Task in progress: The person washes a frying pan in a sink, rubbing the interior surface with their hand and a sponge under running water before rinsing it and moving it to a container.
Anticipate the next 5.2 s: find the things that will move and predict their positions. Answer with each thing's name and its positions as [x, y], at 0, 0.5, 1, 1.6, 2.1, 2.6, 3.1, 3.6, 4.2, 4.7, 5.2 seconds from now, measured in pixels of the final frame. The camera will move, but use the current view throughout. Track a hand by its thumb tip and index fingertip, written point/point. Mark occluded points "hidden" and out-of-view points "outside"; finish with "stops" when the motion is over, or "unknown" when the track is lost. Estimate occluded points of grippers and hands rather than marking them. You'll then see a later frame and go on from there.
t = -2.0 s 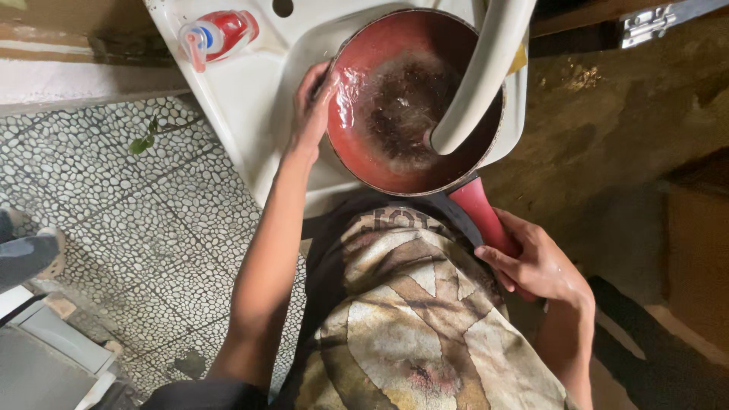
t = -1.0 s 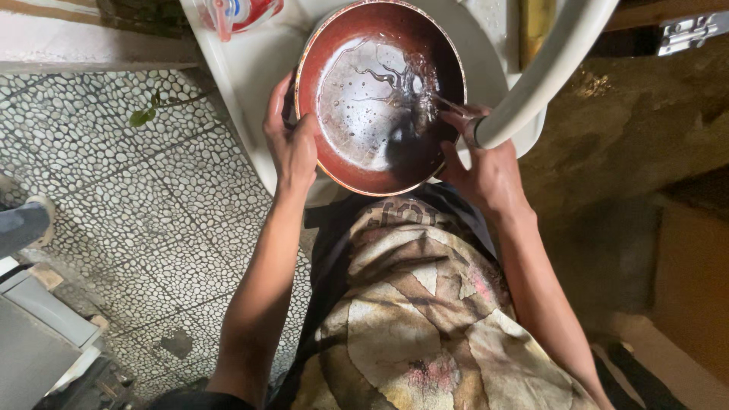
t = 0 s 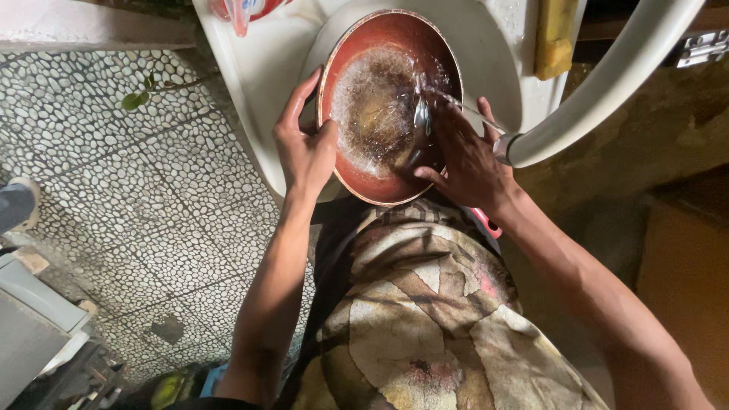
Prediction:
red frying pan: [390, 107] [388, 107] [386, 108] [389, 114] [397, 117] [402, 120] [403, 117] [409, 94] [408, 81] [412, 83] [404, 83]
left hand: [326, 125]/[319, 71] [327, 129]/[318, 77] [328, 127]/[318, 77] [330, 121]/[323, 72] [340, 123]/[336, 77] [341, 128]/[339, 79] [342, 128]/[338, 78] [333, 102]/[330, 51] [326, 91]/[326, 41] [331, 87]/[331, 38] [332, 87]/[326, 41]
right hand: [415, 172]/[440, 119] [406, 130]/[425, 70] [402, 133]/[422, 76] [412, 152]/[428, 102] [416, 142]/[431, 103] [453, 182]/[457, 160] [440, 184]/[432, 163] [443, 169]/[432, 147] [434, 149]/[434, 121] [426, 163]/[429, 132] [390, 115]/[417, 57]

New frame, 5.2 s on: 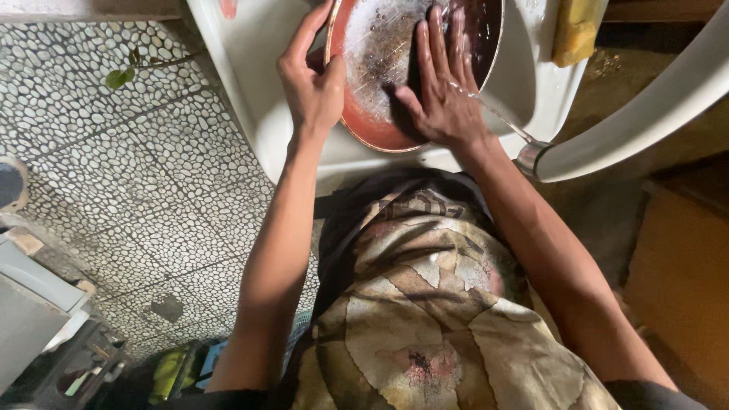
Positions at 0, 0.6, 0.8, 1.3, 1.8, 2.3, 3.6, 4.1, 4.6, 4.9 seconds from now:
red frying pan: [413, 52] [420, 59] [425, 59] [426, 65] [429, 68] [428, 72] [421, 73] [425, 74] [458, 90] [499, 86]
left hand: [335, 56]/[330, 1] [335, 63]/[336, 13] [339, 63]/[340, 15] [341, 64]/[344, 20] [346, 65]/[347, 18] [347, 69]/[348, 23] [344, 78]/[343, 27] [346, 78]/[342, 31] [372, 75]/[372, 37] [391, 25]/[420, 22]
right hand: [397, 89]/[427, 24] [371, 67]/[373, 7] [385, 53]/outside [381, 60]/[401, 0] [375, 89]/[379, 30] [383, 117]/[368, 69] [486, 121]/[502, 92] [470, 175]/[486, 125] [490, 223]/[497, 156] [503, 240]/[535, 166]

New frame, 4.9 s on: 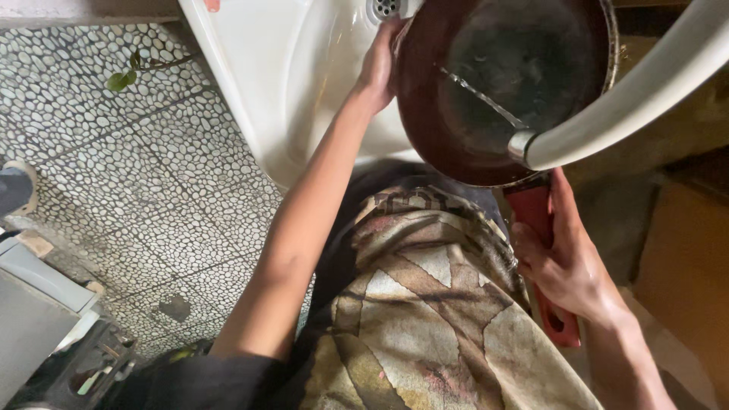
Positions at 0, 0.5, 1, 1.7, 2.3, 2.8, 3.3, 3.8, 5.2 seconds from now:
red frying pan: [506, 75] [570, 82] [659, 85] [631, 110] [550, 111] [435, 75] [407, 69] [401, 108] [340, 87]
left hand: [395, 20]/[424, 17] [451, 52]/[461, 43] [483, 14]/[502, 11] outside [397, 76]/[405, 62] [346, 127]/[362, 112] [300, 112]/[318, 95] [275, 94]/[290, 76] [332, 146]/[357, 157]
right hand: [515, 231]/[545, 154] [554, 244]/[621, 185] [570, 259]/[630, 210] [544, 261]/[576, 226] [538, 265]/[535, 222] [525, 210]/[488, 189] [480, 219]/[448, 203] [431, 228]/[419, 220] [356, 205]/[373, 185]

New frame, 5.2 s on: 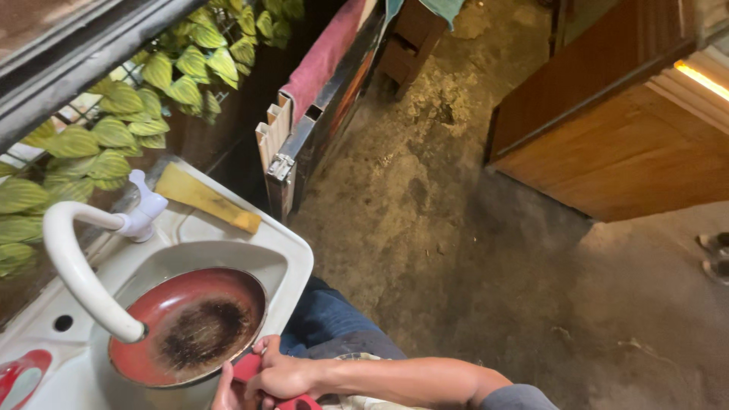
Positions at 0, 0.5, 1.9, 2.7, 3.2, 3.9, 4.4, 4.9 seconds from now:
red frying pan: [188, 327] [207, 307] [171, 358] [179, 339] [176, 335] [180, 332] [185, 322] [181, 322]
yellow sponge: [207, 198] [207, 198] [208, 229] [157, 313] [95, 400] [145, 373] [144, 373] [109, 386]
left hand: [224, 362]/[256, 348] [260, 355]/[268, 346] outside [245, 407]/[246, 389] [240, 403]/[247, 400] [242, 398]/[244, 381] [247, 394]/[248, 371] [247, 395]/[244, 370]
right hand: [249, 390]/[263, 361] [255, 386]/[258, 335] [208, 188]/[224, 198] [163, 257]/[173, 255] [221, 344]/[160, 343] [214, 327]/[176, 327] [157, 314]/[185, 303] [163, 341]/[170, 314]

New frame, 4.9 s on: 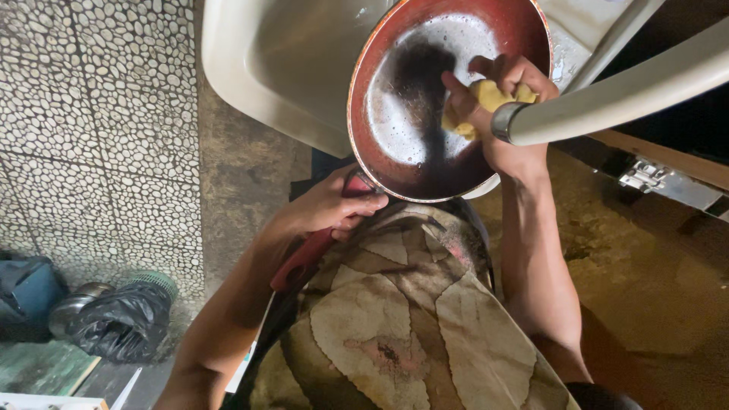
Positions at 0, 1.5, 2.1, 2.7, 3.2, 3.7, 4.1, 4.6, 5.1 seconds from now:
red frying pan: [449, 91] [450, 88] [461, 76] [404, 54] [407, 79] [403, 76] [382, 56] [424, 71] [428, 79]
yellow sponge: [481, 107] [563, 69] [457, 128] [401, 114] [527, 91] [513, 89] [496, 108] [470, 89] [519, 65]
left hand: [382, 207]/[386, 176] [383, 205]/[387, 174] [386, 206]/[391, 163] [369, 166]/[354, 129] [332, 164]/[312, 136] [332, 158]/[313, 129] [353, 184]/[348, 170] [366, 206]/[369, 178] [374, 209]/[373, 193]
right hand: [456, 99]/[492, 99] [553, 118]/[587, 36] [457, 132]/[462, 115] [435, 109]/[419, 70] [563, 91]/[536, 72] [544, 84]/[520, 75] [548, 55]/[509, 78] [480, 46]/[482, 48] [559, 48]/[547, 42]

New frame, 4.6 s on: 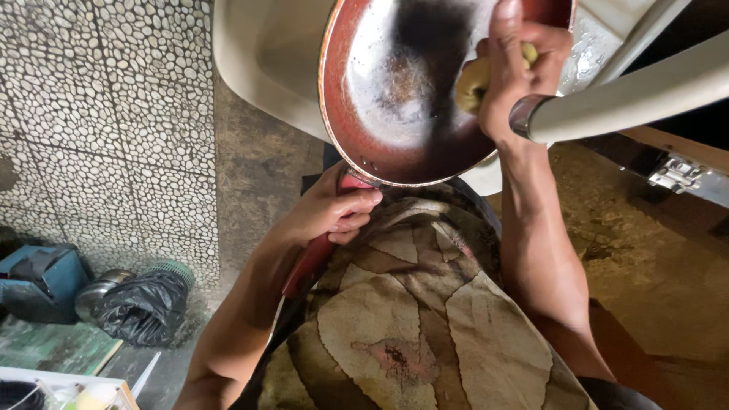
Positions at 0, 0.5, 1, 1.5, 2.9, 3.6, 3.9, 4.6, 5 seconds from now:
red frying pan: [439, 59] [443, 67] [447, 69] [444, 63] [451, 76] [478, 80] [483, 78] [485, 92] [478, 89]
yellow sponge: [487, 77] [541, 51] [502, 52] [396, 128] [519, 60] [493, 53] [395, 66] [482, 141] [519, 44]
left hand: [376, 200]/[379, 171] [384, 203]/[383, 187] [382, 204]/[389, 169] [384, 196]/[378, 178] [389, 212]/[389, 202] [395, 218]/[404, 184] [400, 217]/[402, 199] [395, 219]/[405, 184] [400, 224]/[408, 189]
right hand: [500, 31]/[502, 33] [586, 32]/[572, 26] [497, 89]/[490, 71] [412, 142]/[396, 109] [513, 75]/[506, 42] [500, 44]/[506, 5] [400, 62]/[409, 40] [479, 146]/[475, 148] [527, 26]/outside

